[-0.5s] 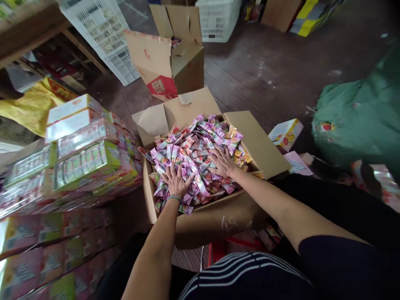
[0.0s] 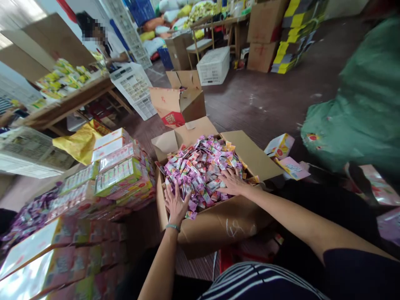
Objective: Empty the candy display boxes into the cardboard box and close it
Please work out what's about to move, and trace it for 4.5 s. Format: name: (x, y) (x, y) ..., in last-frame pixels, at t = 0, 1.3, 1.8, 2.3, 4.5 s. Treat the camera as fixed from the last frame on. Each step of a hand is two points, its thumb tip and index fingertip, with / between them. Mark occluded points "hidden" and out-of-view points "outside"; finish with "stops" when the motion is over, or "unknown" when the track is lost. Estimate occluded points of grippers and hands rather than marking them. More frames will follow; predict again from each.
green and pink candy display box: (119, 178) (119, 178) (120, 181) hidden (193, 165)
left hand: (188, 192)/(175, 182) (139, 165)/(137, 173) (130, 182)/(135, 183) unknown
right hand: (219, 189)/(219, 179) (215, 166)/(213, 162) (210, 180)/(208, 178) (208, 181)/(206, 179) (204, 154)/(206, 160)

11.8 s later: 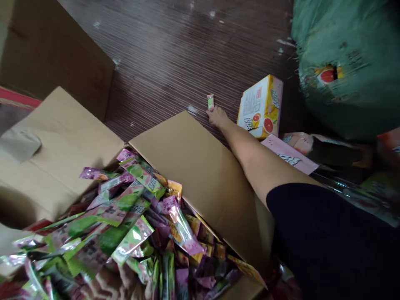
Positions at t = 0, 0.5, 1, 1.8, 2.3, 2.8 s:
small green and pink candy packet: (211, 103) (225, 106) (157, 227) stops
right hand: (211, 115)/(209, 113) (227, 113)/(228, 109) (119, 252)/(117, 224) (165, 238)/(161, 216) outside outside

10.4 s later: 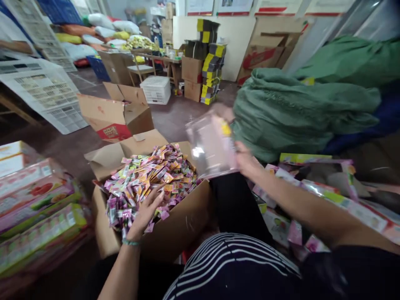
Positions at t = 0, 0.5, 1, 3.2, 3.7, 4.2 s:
left hand: (163, 193)/(164, 186) (170, 188)/(157, 172) (161, 188)/(155, 176) (129, 229)/(106, 238) (122, 216)/(108, 218) (149, 195)/(130, 196)

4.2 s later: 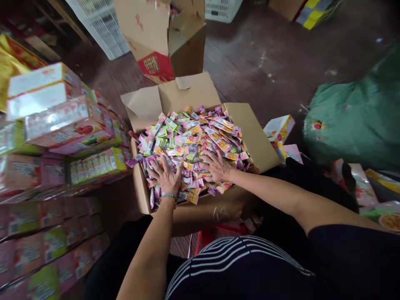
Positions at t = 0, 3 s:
large cardboard box of candy packets: (193, 163) (206, 130)
left hand: (181, 164)/(162, 157) (195, 153)/(188, 142)
right hand: (205, 178)/(198, 164) (226, 122)/(223, 114)

